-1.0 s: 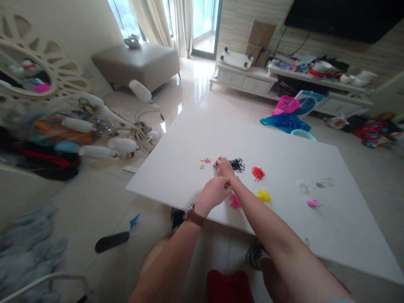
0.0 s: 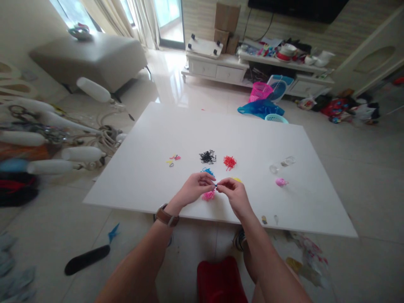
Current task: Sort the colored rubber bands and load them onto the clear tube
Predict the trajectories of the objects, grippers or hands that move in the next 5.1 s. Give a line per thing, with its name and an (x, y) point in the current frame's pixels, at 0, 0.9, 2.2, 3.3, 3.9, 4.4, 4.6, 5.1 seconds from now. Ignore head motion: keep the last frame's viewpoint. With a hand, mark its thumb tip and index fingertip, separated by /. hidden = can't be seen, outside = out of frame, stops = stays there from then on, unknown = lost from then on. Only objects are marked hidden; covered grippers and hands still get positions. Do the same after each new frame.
black rubber band: (215, 186) (219, 183) (217, 183) (201, 170) (208, 178) (216, 178) stops
left hand: (218, 188)/(216, 183) (218, 183)/(220, 179) (217, 185)/(216, 186) (202, 172)/(200, 171) (208, 178)/(207, 178) (213, 179)/(213, 180) (213, 181)/(214, 183) (214, 183)/(216, 183)
right hand: (217, 186)/(218, 186) (221, 182)/(222, 183) (223, 185)/(222, 187) (214, 180)/(213, 182) (210, 179)/(210, 180) (221, 180)/(220, 183) stops

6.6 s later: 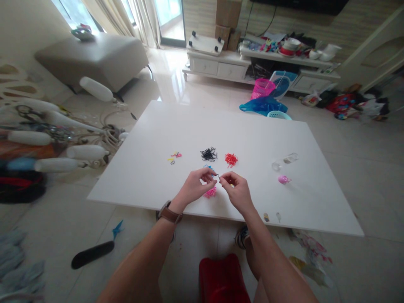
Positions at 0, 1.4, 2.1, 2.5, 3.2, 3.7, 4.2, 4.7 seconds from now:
black rubber band: (218, 175) (199, 170) (190, 154) hidden hidden hidden hidden hidden
pink rubber band: (179, 155) (179, 155) (179, 155) (179, 155) (178, 156) (193, 152) (234, 180) (228, 175)
left hand: (216, 181)/(217, 176) (199, 172)/(199, 176) (190, 156)/(190, 156) (177, 156)/(177, 157) (177, 158)/(176, 156) (194, 153)/(191, 153) (235, 183)/(231, 183) (227, 172)/(223, 174)
right hand: (220, 179)/(220, 182) (221, 180)/(219, 181) (234, 187)/(232, 190) (234, 187)/(232, 190) (230, 187)/(228, 190) (231, 184)/(229, 188) (235, 181)/(230, 176) (231, 176)/(230, 176)

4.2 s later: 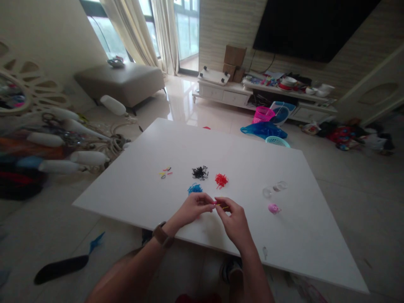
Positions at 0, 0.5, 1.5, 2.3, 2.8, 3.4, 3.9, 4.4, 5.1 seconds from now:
pink rubber band: (215, 204) (209, 198) (208, 198) (206, 198) (198, 210) hidden hidden hidden hidden
red rubber band: hidden hidden hidden hidden (191, 194) (196, 197) (200, 200) (203, 196) (206, 194)
left hand: (217, 208)/(214, 206) (209, 195)/(207, 196) (209, 197)/(207, 200) (206, 197)/(205, 202) (193, 184)/(196, 186) (198, 196)/(203, 189) (203, 197)/(207, 191) (199, 193)/(203, 189) (204, 195)/(204, 195)
right hand: (217, 205)/(213, 199) (213, 199)/(213, 199) (212, 198)/(211, 199) (211, 198)/(210, 201) (203, 212)/(199, 215) (200, 201)/(199, 202) (202, 200)/(200, 200) (205, 197)/(203, 200) (208, 195)/(208, 197)

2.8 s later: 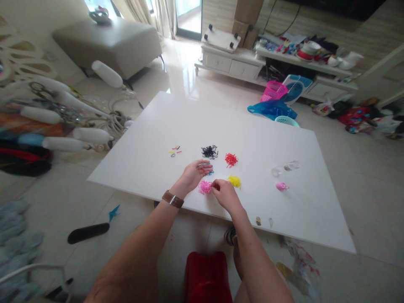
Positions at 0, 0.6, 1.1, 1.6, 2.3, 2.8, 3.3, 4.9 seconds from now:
red rubber band: (203, 171) (209, 174) (214, 176) (216, 173) (219, 171) (219, 169) (225, 167) hidden
left hand: (205, 161)/(209, 163) (211, 173)/(216, 166) (216, 173)/(220, 168) (213, 170)/(216, 166) (218, 171)/(218, 172) (214, 169)/(212, 170) (208, 167)/(211, 166) (197, 160)/(201, 160)
right hand: (214, 188)/(211, 190) (213, 178)/(213, 179) (216, 177)/(213, 177) (219, 174)/(217, 176) (222, 172)/(221, 174) (225, 170)/(225, 173) (228, 168)/(228, 171) unknown

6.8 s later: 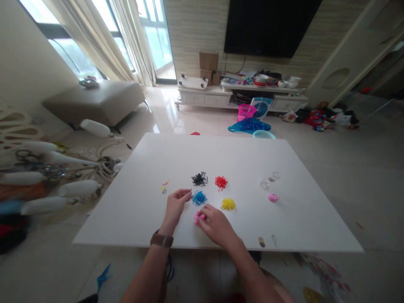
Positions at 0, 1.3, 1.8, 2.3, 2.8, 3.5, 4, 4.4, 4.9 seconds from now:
yellow rubber band: (165, 188) hidden hidden (217, 204) (219, 204) (232, 194) (217, 197) stops
left hand: (193, 194)/(191, 193) (163, 190)/(163, 190) (171, 188)/(169, 188) (220, 208)/(216, 204) (221, 208)/(218, 205) (210, 202)/(213, 199) (215, 198)/(215, 196) (215, 198)/(214, 198) (216, 198)/(214, 199)
right hand: (202, 220)/(199, 222) (211, 221)/(208, 226) (211, 221)/(209, 225) (221, 205)/(216, 202) (221, 205)/(218, 206) (233, 191)/(233, 192) (220, 199)/(218, 200) (218, 201)/(218, 200) (219, 200)/(219, 205)

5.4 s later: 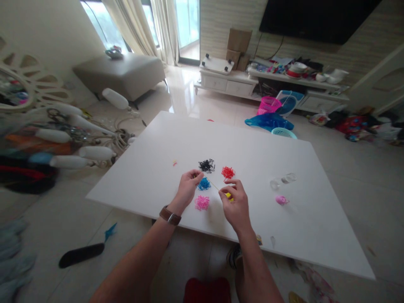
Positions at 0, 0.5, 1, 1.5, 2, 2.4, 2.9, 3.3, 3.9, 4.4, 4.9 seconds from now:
yellow rubber band: (215, 186) (235, 192) hidden hidden hidden hidden hidden hidden hidden hidden hidden
yellow rubber band: hidden (207, 190) (209, 189) (209, 191) (215, 188) (215, 189) (220, 189) (217, 186) (213, 189) (211, 188) (241, 196)
left hand: (208, 176)/(205, 178) (210, 183)/(211, 181) (211, 185)/(214, 180) (212, 190)/(216, 181) (207, 186)/(210, 179) (208, 185)/(211, 186) (219, 189)/(219, 191) (217, 185)/(216, 188) (203, 174)/(201, 176) (211, 185)/(211, 186) (202, 178)/(208, 178)
right hand: (221, 191)/(218, 195) (237, 191)/(235, 193) (224, 191)/(223, 188) (210, 193)/(211, 196) (216, 192)/(215, 194) (219, 193)/(217, 195) (221, 192)/(220, 195) (219, 192)/(218, 195) (215, 193)/(214, 198) (213, 191)/(212, 195) (246, 196)/(244, 198)

